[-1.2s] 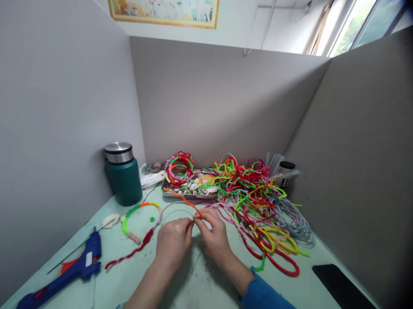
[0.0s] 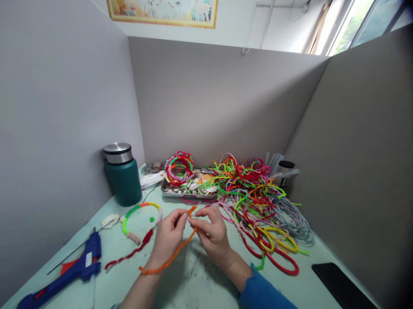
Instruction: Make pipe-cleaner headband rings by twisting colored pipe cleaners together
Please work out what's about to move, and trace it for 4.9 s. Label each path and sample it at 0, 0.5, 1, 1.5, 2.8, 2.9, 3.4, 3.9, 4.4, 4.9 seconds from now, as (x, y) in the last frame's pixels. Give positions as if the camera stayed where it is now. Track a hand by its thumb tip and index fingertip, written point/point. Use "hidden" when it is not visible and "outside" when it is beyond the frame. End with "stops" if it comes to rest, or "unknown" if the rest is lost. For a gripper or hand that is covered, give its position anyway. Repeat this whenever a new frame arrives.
orange pipe cleaner: (184, 244) (181, 245) (190, 224) (202, 220) (198, 218) (199, 217) (200, 217) (183, 229) (185, 241) (187, 236)
thin gray headband hoop: (181, 215) (182, 214) (182, 212) (190, 199) (187, 209) (187, 209) (187, 209) (179, 207) (183, 216) (184, 216)
left hand: (188, 214)/(190, 216) (188, 212)/(187, 215) (185, 211)/(186, 213) (196, 221)/(199, 221) (207, 236)/(208, 241) (203, 234)/(206, 238) (198, 228)/(201, 229) (190, 222)/(196, 222) (189, 215)/(192, 219) (189, 213)/(191, 217)
right hand: (198, 224)/(189, 221) (194, 232)/(185, 227) (197, 223)/(192, 220) (196, 220)/(192, 217) (203, 226)/(198, 219) (204, 221)/(200, 214) (202, 215)/(200, 205) (198, 222)/(192, 223) (198, 229)/(191, 231) (196, 222)/(194, 224)

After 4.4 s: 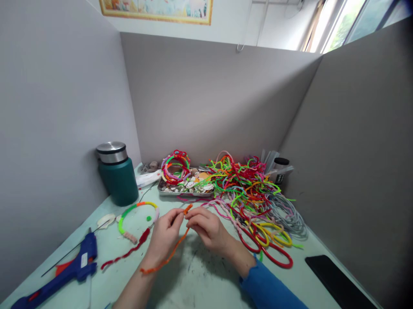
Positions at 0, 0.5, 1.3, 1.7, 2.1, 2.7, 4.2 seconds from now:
orange pipe cleaner: (181, 239) (183, 234) (190, 219) (194, 213) (197, 216) (194, 214) (196, 218)
thin gray headband hoop: (179, 214) (181, 214) (182, 215) (184, 219) (187, 218) (181, 197) (184, 216)
right hand: (194, 227)/(187, 229) (192, 220)/(190, 222) (189, 224)/(194, 227) (192, 222)/(194, 224) (193, 221)/(197, 225) (201, 207)/(198, 213) (193, 214)/(192, 215)

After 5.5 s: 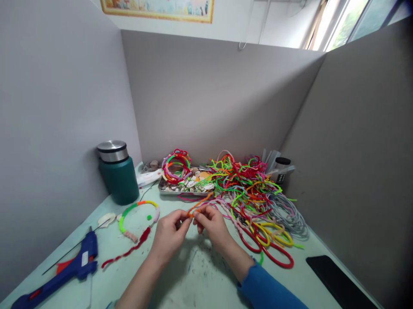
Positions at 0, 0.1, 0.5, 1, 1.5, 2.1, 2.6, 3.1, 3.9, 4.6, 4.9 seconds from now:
orange pipe cleaner: (197, 206) (198, 207) (198, 206) (197, 215) (195, 217) (198, 214) (196, 220) (195, 221) (193, 209) (199, 222) (198, 223)
left hand: (192, 218)/(191, 222) (191, 218)/(190, 223) (189, 218)/(192, 218) (187, 214)/(190, 218) (184, 212)/(187, 213) (186, 211)/(186, 212) (187, 213)/(188, 216) (184, 212)/(188, 211) (187, 215)/(191, 210) (195, 227)/(202, 222) (195, 226)/(195, 220)
right hand: (195, 212)/(196, 215) (195, 212)/(196, 215) (194, 215)/(193, 208) (199, 214)/(199, 219) (195, 216)/(197, 220) (195, 216)/(194, 219) (210, 203)/(205, 206) (198, 212)/(196, 219) (192, 217)/(191, 215) (201, 214)/(194, 211) (201, 214)/(195, 215)

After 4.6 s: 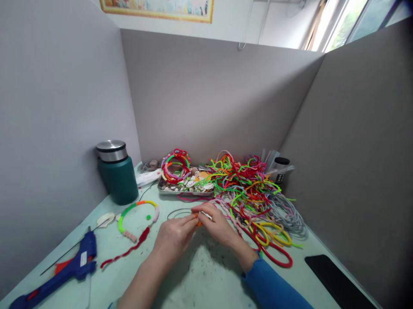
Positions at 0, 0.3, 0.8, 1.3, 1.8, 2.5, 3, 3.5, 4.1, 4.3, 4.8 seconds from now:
orange pipe cleaner: (198, 222) (198, 222) (194, 219) (190, 213) (188, 212) (185, 211) (186, 213) (194, 216) (196, 224) (193, 224) (184, 213)
thin gray headband hoop: (180, 211) (181, 217) (180, 206) (175, 204) (181, 215) (180, 210) (180, 211) (177, 207) (183, 204) (181, 205) (178, 212)
left hand: (194, 227)/(202, 222) (194, 226)/(195, 220) (192, 223)/(192, 226) (184, 219)/(187, 219) (187, 213)/(188, 216) (183, 210)/(184, 213) (183, 212)/(185, 211) (190, 221)/(189, 223) (193, 227)/(193, 239) (191, 226)/(192, 235) (179, 212)/(183, 213)
right hand: (201, 214)/(193, 211) (200, 214)/(194, 215) (200, 217)/(193, 216) (195, 227)/(187, 226) (196, 223)/(190, 223) (196, 216)/(196, 220) (195, 221)/(198, 226) (204, 209)/(203, 211) (202, 211)/(200, 213) (196, 221)/(192, 221) (193, 226)/(189, 226)

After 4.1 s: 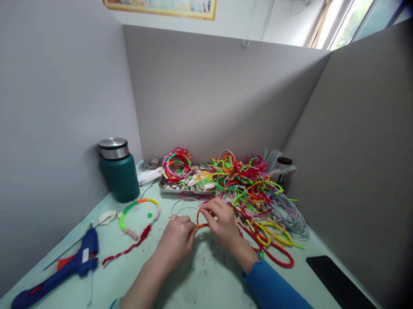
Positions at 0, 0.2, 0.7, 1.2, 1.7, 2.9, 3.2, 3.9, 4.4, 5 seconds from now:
orange pipe cleaner: (198, 222) (195, 222) (186, 212) (185, 211) (191, 210) (193, 213) (193, 213) (195, 214) (192, 207) (192, 208)
thin gray headband hoop: (185, 203) (183, 204) (180, 210) (179, 210) (184, 214) stops
left hand: (195, 226)/(194, 237) (193, 224)/(194, 234) (181, 210)/(185, 212) (182, 208)/(183, 210) (187, 211)/(189, 214) (189, 211)/(192, 214) (191, 213)/(194, 213) (191, 213)/(194, 215) (186, 210)/(189, 209) (188, 210)/(187, 208)
right hand: (204, 209)/(202, 212) (198, 220)/(194, 220) (195, 225)/(192, 225) (192, 225)/(194, 229) (191, 222)/(188, 227) (197, 213)/(196, 205) (199, 212)/(197, 208) (199, 211)/(197, 209) (195, 215)/(193, 219) (193, 217)/(191, 223)

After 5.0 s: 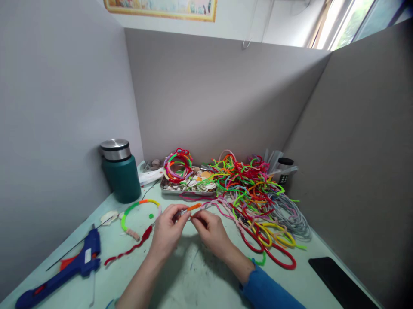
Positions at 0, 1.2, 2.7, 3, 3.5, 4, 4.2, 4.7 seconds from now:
orange pipe cleaner: (193, 209) (191, 213) (199, 214) (198, 208) (193, 208) (193, 213) (190, 218) (194, 223)
thin gray headband hoop: (185, 213) (187, 210) (188, 219) (185, 219) (182, 214) (183, 216) (183, 224) (190, 223)
left hand: (189, 211)/(188, 209) (187, 211)/(190, 208) (194, 219)/(195, 221) (191, 217)/(194, 218) (186, 210)/(190, 212) (185, 207)/(187, 211) (185, 206)/(185, 211) (194, 213)/(193, 218)
right hand: (194, 218)/(192, 224) (210, 206)/(206, 212) (204, 213)/(195, 205) (200, 220)/(191, 209) (198, 228)/(187, 215) (196, 235)/(184, 224) (199, 232)/(188, 224) (207, 211)/(203, 204)

